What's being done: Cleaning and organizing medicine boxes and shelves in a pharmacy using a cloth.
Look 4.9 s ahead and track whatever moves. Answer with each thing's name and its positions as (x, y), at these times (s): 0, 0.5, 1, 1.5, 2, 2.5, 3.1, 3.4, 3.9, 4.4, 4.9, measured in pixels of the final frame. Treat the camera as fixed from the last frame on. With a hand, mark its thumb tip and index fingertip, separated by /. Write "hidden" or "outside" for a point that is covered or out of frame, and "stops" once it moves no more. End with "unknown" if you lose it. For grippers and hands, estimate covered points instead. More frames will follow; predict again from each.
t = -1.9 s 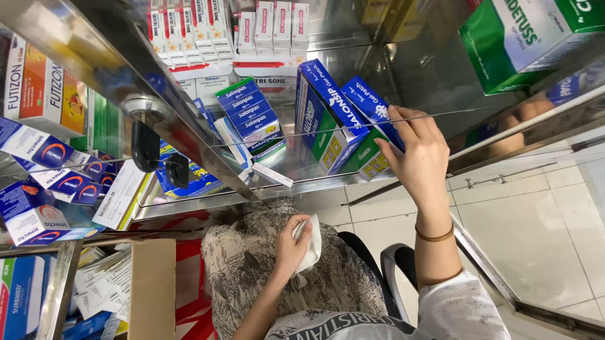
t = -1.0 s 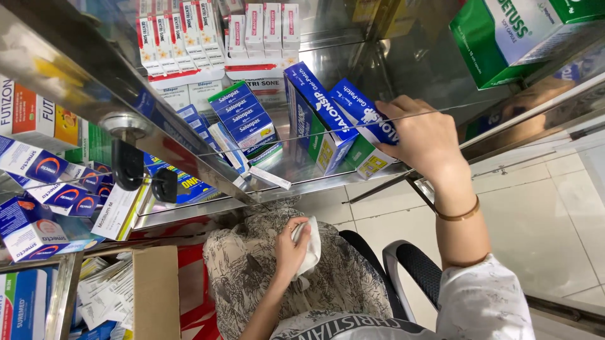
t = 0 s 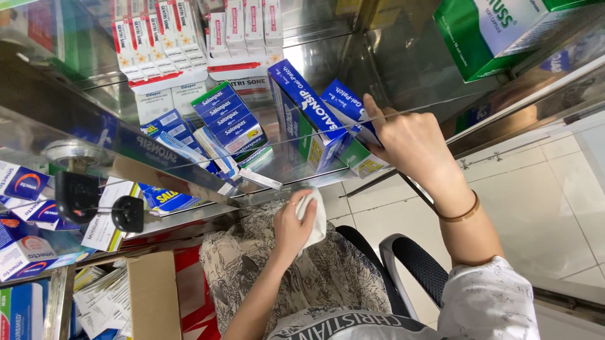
blue and green Salonsip box with loose flap: (353, 127) (355, 116) (366, 128) (364, 123) (347, 116) (355, 126) (362, 131) (357, 136) (364, 135) (364, 134) (349, 141)
blue and green Salonsip box: (304, 116) (304, 116) (308, 106) (303, 105) (297, 114) (265, 130) stops
white cloth: (313, 217) (286, 149) (269, 189) stops
left hand: (314, 202)/(310, 193) (289, 149)/(272, 129) (328, 162)/(322, 139) (367, 159)/(373, 145) (365, 164)/(370, 154) (358, 165)/(367, 148) (347, 161)/(357, 152) (343, 164)/(350, 159) (343, 150)/(346, 130) (352, 155)/(346, 148) (340, 170)/(331, 160)
right hand: (374, 148)/(371, 95) (325, 155)/(339, 111) (399, 130)/(389, 115) (403, 156)/(393, 131) (375, 129)/(371, 111) (371, 148)/(378, 105) (397, 121)/(393, 124) (390, 125)/(382, 122) (395, 133)/(386, 124) (397, 129)/(391, 108) (361, 154)/(380, 110)

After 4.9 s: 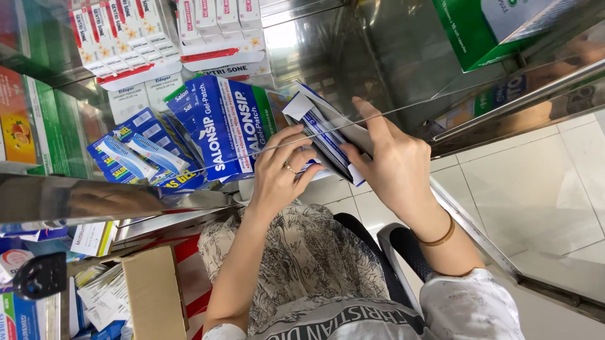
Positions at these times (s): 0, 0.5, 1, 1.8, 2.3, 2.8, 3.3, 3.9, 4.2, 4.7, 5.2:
blue and green Salonsip box with loose flap: (328, 134) (324, 136) (323, 138) (325, 134) (323, 135) (348, 115) (348, 118) (349, 116) (353, 113) (348, 120) (352, 119)
left hand: (322, 164)/(311, 155) (317, 169)/(307, 159) (317, 170)/(308, 159) (322, 166)/(316, 157) (317, 166)/(312, 158) (335, 154)/(333, 128) (339, 138)/(337, 122) (327, 118)/(297, 91) (361, 115)/(325, 80) (321, 94)/(307, 71) (320, 89)/(305, 73)
right hand: (342, 149)/(358, 100) (343, 142)/(357, 106) (340, 145)/(357, 108) (340, 162)/(368, 81) (344, 154)/(366, 81) (360, 128)/(391, 58) (351, 158)/(353, 118) (359, 137)/(370, 99) (363, 131)/(375, 89) (364, 123)/(368, 103) (375, 116)/(379, 92)

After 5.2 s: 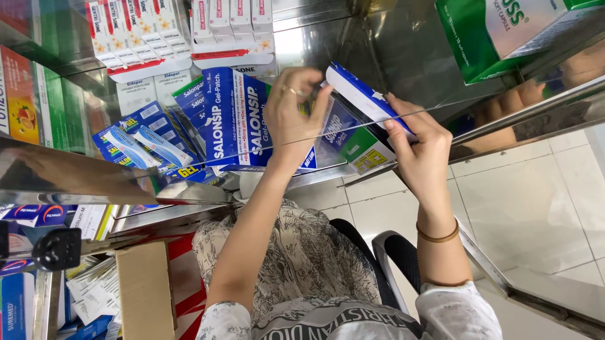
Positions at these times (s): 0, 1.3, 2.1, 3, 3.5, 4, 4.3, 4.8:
blue and green Salonsip box with loose flap: (364, 121) (357, 117) (358, 119) (357, 118) (358, 115) (352, 122) (352, 120) (362, 134)
left hand: (336, 90)/(323, 73) (346, 131)/(345, 127) (349, 129)/(350, 123) (353, 130)/(348, 129) (345, 128)/(347, 125) (348, 131)/(344, 128) (348, 130)/(347, 126) (358, 117)/(351, 104)
right hand: (387, 119)/(392, 96) (378, 126)/(381, 105) (385, 130)/(381, 104) (398, 155)/(381, 133) (382, 141)/(380, 127) (351, 111)/(334, 78) (361, 127)/(342, 88) (354, 168)/(365, 119)

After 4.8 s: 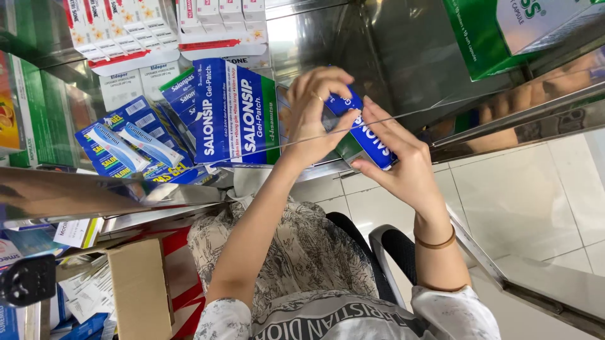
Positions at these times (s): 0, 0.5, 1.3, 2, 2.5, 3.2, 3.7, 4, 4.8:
blue and green Salonsip box with loose flap: (360, 129) (357, 113) (362, 109) (368, 122) (354, 106) (357, 148) (388, 208) (406, 172) (70, 40)
blue and green Salonsip box: (244, 113) (244, 113) (244, 113) (269, 112) (312, 119) (313, 150) (303, 208) (263, 156) (225, 80)
white cloth: (250, 181) (250, 181) (250, 181) (250, 181) (250, 181) (256, 155) (258, 151) (255, 141) (299, 155)
left hand: (357, 111)/(348, 98) (355, 104)/(334, 71) (280, 186)/(250, 181) (287, 144)/(263, 137) (310, 185)/(299, 146) (280, 181)/(259, 157) (276, 176)/(268, 156) (278, 175)/(265, 153) (309, 164)/(304, 153)
right hand: (352, 164)/(363, 113) (362, 139)/(370, 104) (355, 147)/(366, 135) (355, 159)/(373, 147) (290, 170)/(361, 145) (351, 193)/(399, 161) (440, 239)/(417, 203) (484, 189)/(443, 145) outside

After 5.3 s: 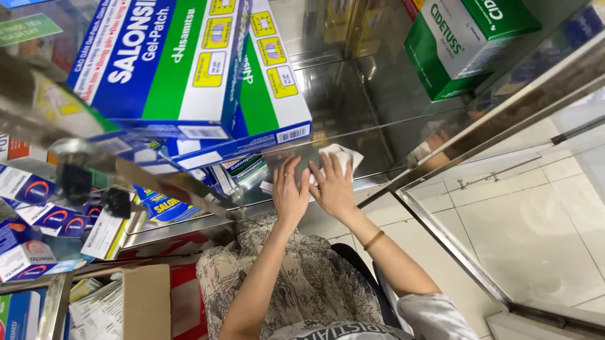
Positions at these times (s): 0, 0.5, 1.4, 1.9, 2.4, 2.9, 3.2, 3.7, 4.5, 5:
blue and green Salonsip box with loose flap: (161, 59) (161, 59) (161, 59) (161, 59) (161, 59) (161, 59) (161, 59) (161, 59) (272, 78) (311, 222)
white cloth: (338, 161) (310, 105) (342, 81) (354, 165) (293, 161) (299, 156) (297, 159) (300, 164) stops
small slim white and blue box: (268, 187) (268, 187) (268, 187) (268, 187) (268, 187) (266, 184) (266, 178) (118, 198) (125, 188) hidden
left hand: (307, 172)/(298, 158) (298, 178)/(286, 167) (297, 181)/(284, 178) (293, 176)/(287, 172) (284, 197)/(279, 185) (278, 200)/(276, 192) (265, 201)/(267, 181) (131, 197)/(120, 197) (144, 175)/(121, 173) (291, 244)/(286, 200)
right hand: (308, 184)/(312, 160) (289, 123)/(298, 99) (323, 87)/(332, 69) (340, 178)/(350, 157) (288, 185)/(283, 164) (286, 188)/(286, 168) (286, 187)/(284, 171) (300, 192)/(302, 183) (304, 148)/(308, 133) (350, 263)/(351, 261)

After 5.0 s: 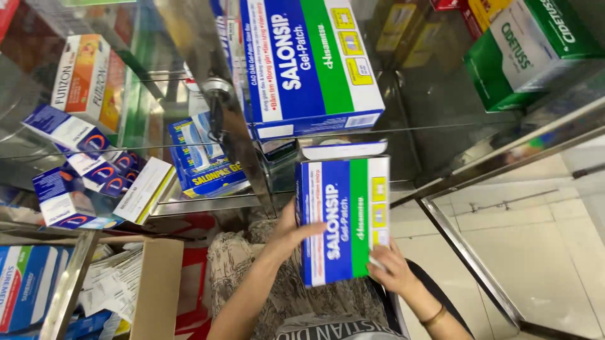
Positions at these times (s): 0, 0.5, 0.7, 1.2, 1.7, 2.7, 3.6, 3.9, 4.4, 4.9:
blue and green Salonsip box with loose flap: (342, 217) (328, 242) (326, 248) (322, 262) (318, 257) (317, 254) (315, 253) (313, 254) (320, 185) (334, 182)
white cloth: (336, 161) (336, 161) (336, 161) (336, 161) (336, 161) (336, 161) (336, 161) (332, 151) (376, 176) (369, 172)
left hand: (327, 234)/(323, 193) (313, 253)/(309, 227) (307, 256)/(302, 226) (305, 269)/(304, 244) (296, 232)/(289, 208) (296, 240)/(291, 222) (293, 241)/(293, 231) (293, 243)/(294, 230) (287, 209)/(276, 193) (298, 203)/(287, 188)
right hand: (370, 266)/(372, 264) (340, 196)/(331, 188) (337, 207)/(327, 200) (333, 225)/(324, 222) (326, 222)/(315, 221) (345, 219)/(344, 213) (338, 208)/(338, 209) (316, 167)/(325, 137) (381, 178)/(385, 157) (363, 171)/(366, 153)

